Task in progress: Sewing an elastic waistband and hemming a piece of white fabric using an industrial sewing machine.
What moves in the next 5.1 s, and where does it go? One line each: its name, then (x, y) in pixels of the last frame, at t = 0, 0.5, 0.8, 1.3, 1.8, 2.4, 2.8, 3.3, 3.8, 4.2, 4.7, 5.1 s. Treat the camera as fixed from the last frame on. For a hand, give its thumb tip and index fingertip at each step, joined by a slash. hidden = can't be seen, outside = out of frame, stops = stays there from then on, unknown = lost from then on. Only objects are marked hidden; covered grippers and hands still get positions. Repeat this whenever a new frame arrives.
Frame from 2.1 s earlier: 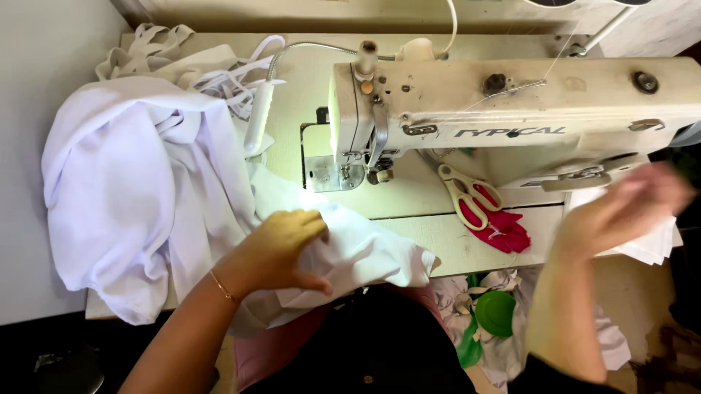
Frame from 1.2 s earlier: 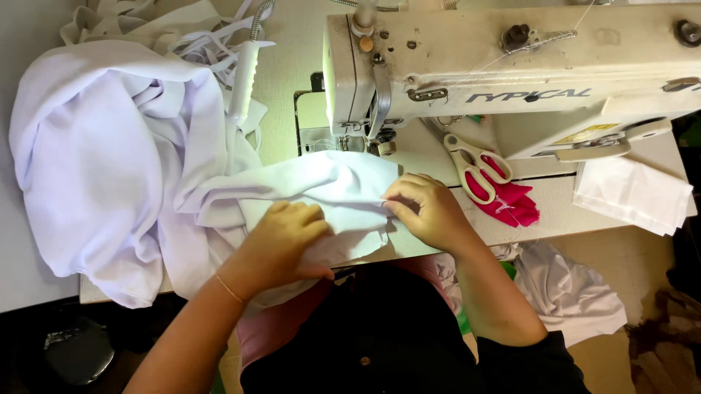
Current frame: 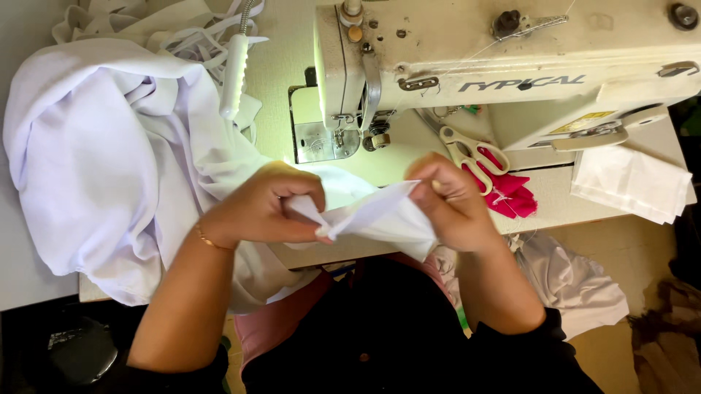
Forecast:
white fabric garment: (186, 175) (195, 183) (162, 187) (198, 184) (219, 180) (207, 172) (203, 164) (198, 165) (198, 163) (204, 162) stops
left hand: (330, 236)/(313, 223) (159, 172)/(155, 172) unknown
right hand: (418, 182)/(415, 181) (417, 237)/(432, 213) (353, 276)/(350, 275) (399, 252)/(399, 243) (373, 203)/(379, 196) (374, 203)/(361, 192) (376, 197)/(361, 183) (358, 174)/(374, 184) (356, 176)/(368, 174) (366, 185)/(360, 173) (370, 187)/(354, 176) (367, 186)/(351, 171)

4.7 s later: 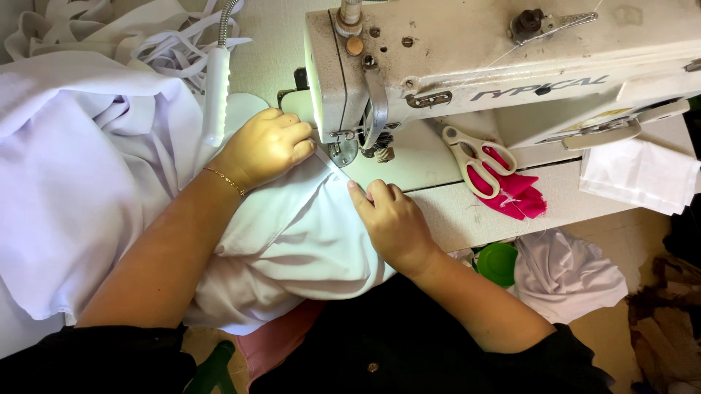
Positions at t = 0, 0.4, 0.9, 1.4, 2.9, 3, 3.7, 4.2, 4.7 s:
white fabric garment: (186, 181) (189, 182) (196, 192) (185, 188) (172, 196) (174, 198) (190, 233) (175, 239) (191, 242)
left hand: (315, 143)/(303, 147) (316, 133)/(308, 137) (341, 175)/(313, 134) (332, 158)/(324, 112) (326, 205)/(303, 132) (292, 245)/(284, 171) (212, 124)/(188, 121) (347, 299)/(316, 298) (357, 298)/(344, 275)
right hand: (368, 199)/(350, 187) (365, 197)/(348, 182) (358, 197)/(346, 183) (349, 185)/(341, 167) (349, 195)/(356, 185) (359, 186)/(364, 182) (349, 391)/(319, 368) (290, 378)/(296, 357) (326, 356)/(295, 351)

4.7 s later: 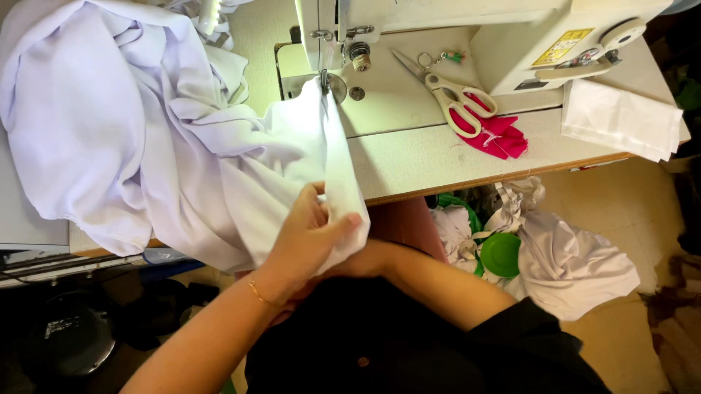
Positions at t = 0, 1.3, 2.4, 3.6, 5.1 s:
white fabric garment: (192, 148) (210, 150) (196, 152) (215, 154) (185, 125)
left hand: (344, 213)/(334, 197) (374, 299)/(384, 301) (328, 176)/(336, 147) (335, 187)/(346, 177) (350, 216)/(350, 174)
right hand: (317, 281)/(286, 272) (368, 255)/(389, 250) (377, 256)/(384, 239) (379, 258)/(375, 244) (360, 227)/(348, 219)

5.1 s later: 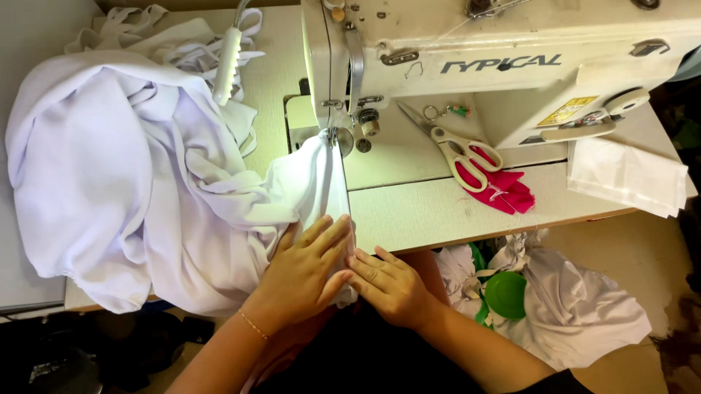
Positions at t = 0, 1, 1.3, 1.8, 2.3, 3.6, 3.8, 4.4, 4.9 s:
white fabric garment: (186, 181) (183, 177) (185, 174) (180, 179) (178, 180) (197, 207) (198, 203) (203, 212) (207, 213)
left hand: (349, 272)/(350, 228) (339, 221)/(342, 189) (334, 200)/(338, 168) (329, 191)/(332, 165) (260, 189)/(261, 181) (343, 290)/(340, 277) (363, 340)/(344, 334) (370, 381)/(379, 375) outside
right hand: (359, 285)/(347, 276) (356, 234)/(340, 223) (353, 211)/(339, 206) (352, 200)/(339, 195) (378, 169)/(363, 174) (304, 356)/(283, 331) (369, 286)/(359, 270) (371, 330)/(387, 331) (369, 346)/(384, 341)

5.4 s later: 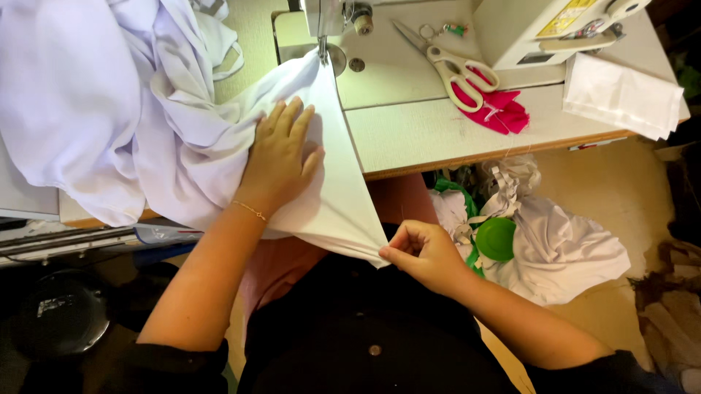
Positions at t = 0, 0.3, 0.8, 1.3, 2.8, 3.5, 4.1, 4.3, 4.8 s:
white fabric garment: (186, 120) (192, 125) (196, 124) (207, 129) (170, 94) (171, 95) (169, 97) (165, 98) (175, 100)
left hand: (318, 152)/(316, 111) (315, 161)/(342, 148) (345, 195)/(350, 183) (366, 235)/(365, 235) (350, 202)/(349, 156) (337, 143)/(340, 107) (330, 115)/(328, 90) (327, 121)/(324, 94) (245, 130)/(240, 119)
right hand: (383, 253)/(389, 250) (377, 255)/(377, 242) (376, 246)/(377, 254) (376, 257)/(375, 265) (360, 218)/(344, 212) (352, 168)/(341, 158) (348, 133)/(334, 128) (352, 131)/(335, 127) (371, 115)/(377, 100)

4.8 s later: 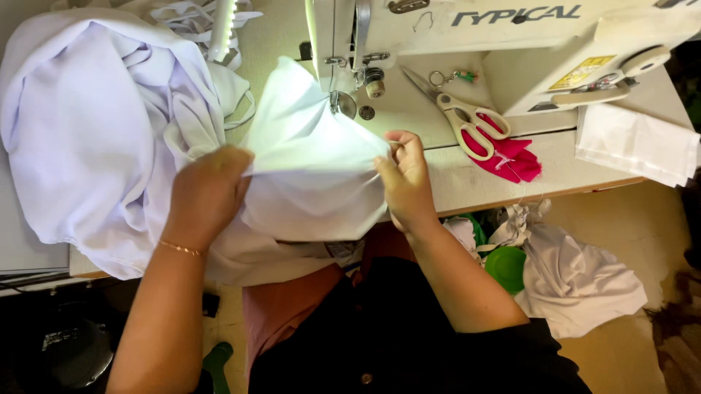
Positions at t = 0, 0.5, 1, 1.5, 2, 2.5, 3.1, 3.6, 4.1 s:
white fabric garment: (186, 148) (200, 166) (184, 172) (200, 169) (206, 172) (210, 175) (201, 172) (211, 173) (220, 175)
left hand: (254, 173)/(249, 161) (219, 112)/(166, 109) (343, 258)/(314, 273) (371, 304)/(363, 295) (361, 331)/(374, 318) (376, 283)/(382, 262) (344, 192)/(351, 182) (360, 246)/(367, 223) (372, 299)/(374, 244)
right hand: (380, 161)/(386, 145) (362, 319)/(339, 308) (321, 329)/(345, 326) (384, 263)/(369, 248) (372, 293)/(385, 290) (386, 288)/(391, 285) (392, 292)/(387, 268) (383, 292)/(379, 286) (382, 293)/(380, 287)

